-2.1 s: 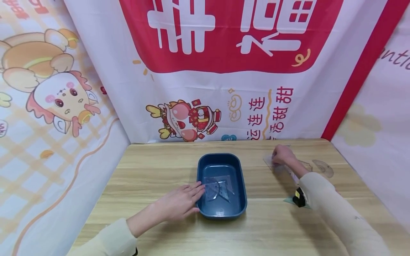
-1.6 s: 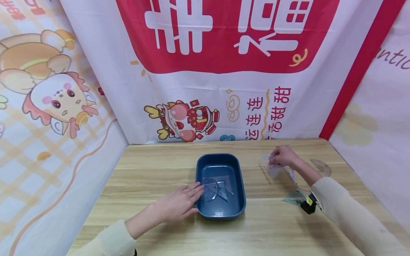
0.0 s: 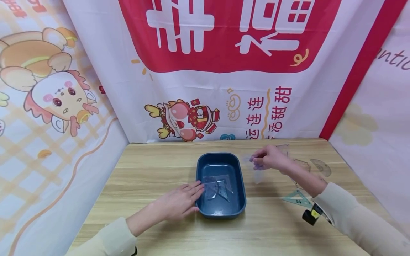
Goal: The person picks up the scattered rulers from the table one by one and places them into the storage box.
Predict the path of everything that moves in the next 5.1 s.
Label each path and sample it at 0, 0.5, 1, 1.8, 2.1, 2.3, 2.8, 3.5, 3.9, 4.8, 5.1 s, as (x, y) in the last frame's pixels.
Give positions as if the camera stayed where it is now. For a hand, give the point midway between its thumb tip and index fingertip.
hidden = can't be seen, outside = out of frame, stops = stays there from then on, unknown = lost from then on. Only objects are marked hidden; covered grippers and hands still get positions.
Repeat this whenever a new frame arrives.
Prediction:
clear plastic protractor: (255, 167) (238, 174) (230, 179) (224, 183) (223, 186) (224, 187) (221, 191) (219, 195) stops
right hand: (249, 160) (236, 166) (225, 169) (216, 173) (215, 178) (215, 179) (212, 184) (212, 182) (227, 168) (257, 151) (266, 148)

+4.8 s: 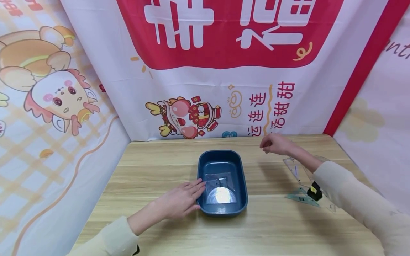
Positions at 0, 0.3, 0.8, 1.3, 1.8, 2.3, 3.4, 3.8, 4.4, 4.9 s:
clear purple narrow set square: (285, 148) (285, 148) (285, 148) (285, 148) (283, 145) (284, 144) (285, 140) (281, 138) (278, 140) (269, 143)
right hand: (259, 149) (268, 146) (276, 145) (282, 145) (284, 149) (285, 149) (284, 141) (279, 141) (275, 143) (271, 146)

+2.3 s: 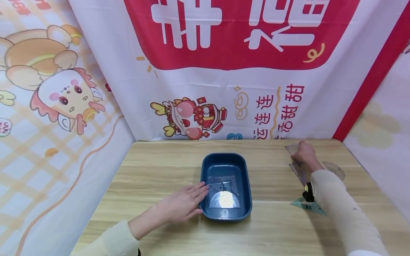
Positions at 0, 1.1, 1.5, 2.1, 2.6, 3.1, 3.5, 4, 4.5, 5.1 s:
clear purple narrow set square: (292, 150) (293, 145) (290, 144) (286, 145) (277, 148) (270, 152) (263, 157) (249, 163) (236, 167) (226, 165)
right hand: (292, 153) (291, 146) (286, 145) (282, 148) (277, 151) (271, 155) (264, 160) (251, 167) (240, 167) (233, 164)

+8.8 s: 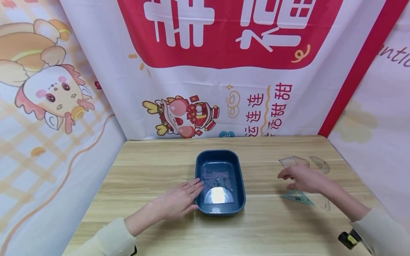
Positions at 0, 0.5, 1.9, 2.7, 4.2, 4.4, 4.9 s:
teal green set square: (298, 197) (297, 196) (296, 196) (294, 196) (270, 186) (266, 186) (251, 188)
right hand: (278, 184) (290, 193) (290, 196) (286, 192) (263, 184) (258, 183) (244, 185)

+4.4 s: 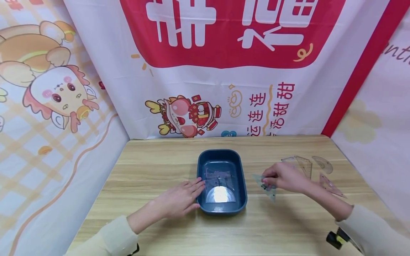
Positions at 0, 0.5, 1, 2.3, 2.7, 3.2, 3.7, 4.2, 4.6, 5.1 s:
teal green set square: (267, 185) (252, 188) (243, 187) (222, 192) stops
right hand: (259, 183) (245, 184) (233, 180) (216, 187) (215, 191) (216, 187) (227, 177) (245, 166) (262, 159) (275, 158)

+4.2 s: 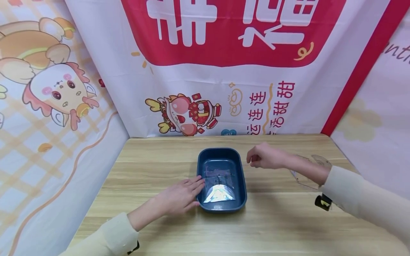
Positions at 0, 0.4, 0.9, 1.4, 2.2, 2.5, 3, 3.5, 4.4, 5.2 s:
clear lilac-tinted set square: (293, 172) (293, 172) (293, 172) (293, 172) (287, 158) (284, 156) (286, 155) (284, 157) (290, 160) (282, 164)
right hand: (245, 164) (262, 158) (275, 157) (282, 159) (284, 161) (282, 160) (284, 163) (284, 162) (286, 160) (275, 161)

